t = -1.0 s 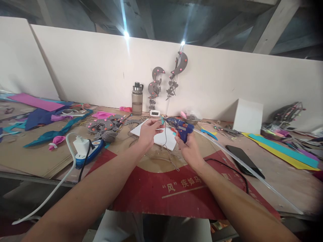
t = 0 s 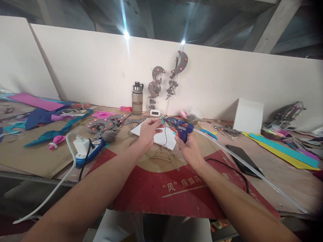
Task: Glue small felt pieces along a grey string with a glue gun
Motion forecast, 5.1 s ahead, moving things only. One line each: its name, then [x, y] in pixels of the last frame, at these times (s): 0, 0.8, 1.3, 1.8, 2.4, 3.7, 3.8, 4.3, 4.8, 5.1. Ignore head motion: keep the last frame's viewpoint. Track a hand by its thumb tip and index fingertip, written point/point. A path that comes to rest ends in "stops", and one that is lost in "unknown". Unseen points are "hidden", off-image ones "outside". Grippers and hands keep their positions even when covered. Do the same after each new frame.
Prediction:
blue hot glue gun: [183, 128] [183, 132] [184, 133] [178, 140] [186, 142] stops
grey string with teal felt piece: [166, 134] [165, 135] [162, 133] [166, 136] [163, 127] [167, 126] stops

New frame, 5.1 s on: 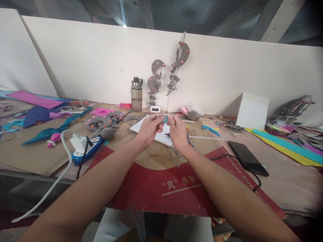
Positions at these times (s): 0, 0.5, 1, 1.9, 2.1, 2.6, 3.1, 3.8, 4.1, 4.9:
left hand: [166, 118]/[165, 119] [165, 119]/[163, 120] [163, 118]/[160, 119] [165, 121]/[161, 123] [166, 120]/[163, 123] [166, 121]/[164, 122] [166, 120]/[163, 122] [164, 124]/[163, 126] stops
right hand: [170, 116]/[169, 125] [168, 117]/[167, 125] [167, 120]/[167, 120] [166, 120]/[166, 122] [167, 120]/[167, 122] [168, 119]/[168, 122] [167, 120]/[167, 122] [166, 124]/[166, 124] stops

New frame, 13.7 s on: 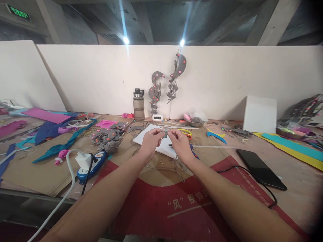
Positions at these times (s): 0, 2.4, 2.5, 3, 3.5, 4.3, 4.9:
blue hot glue gun: [192, 150] [185, 149] [184, 149] [180, 127] [177, 129] [174, 131] [174, 131]
grey string with teal felt piece: [166, 135] [142, 157] [141, 157] [144, 157] [145, 157] stops
left hand: [165, 134]/[163, 135] [139, 120]/[137, 123] [144, 122]/[141, 125] [154, 126]/[152, 129] [156, 129]/[153, 132] stops
right hand: [169, 134]/[168, 135] [185, 151]/[195, 153] [187, 156]/[194, 155] [179, 136]/[180, 132] [172, 136]/[173, 133] [171, 139]/[171, 133] [171, 139]/[171, 132]

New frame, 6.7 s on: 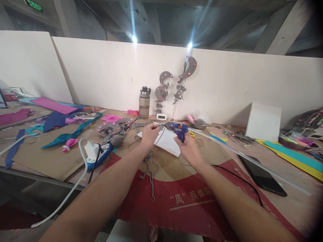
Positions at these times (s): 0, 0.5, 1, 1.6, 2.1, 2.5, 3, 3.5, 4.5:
blue hot glue gun: [180, 130] [181, 129] hidden hidden hidden hidden [184, 144] [184, 144] hidden
grey string with teal felt piece: [150, 152] [150, 152] [149, 152] [172, 136] [175, 135] [177, 136] [178, 136] [175, 141] [176, 137]
left hand: [161, 127]/[160, 129] [161, 125]/[158, 127] [162, 125]/[157, 127] [171, 132]/[170, 132] [176, 135]/[171, 134] [177, 135]/[172, 134] [173, 128]/[175, 133] [175, 139]/[174, 141] [175, 137]/[171, 132]

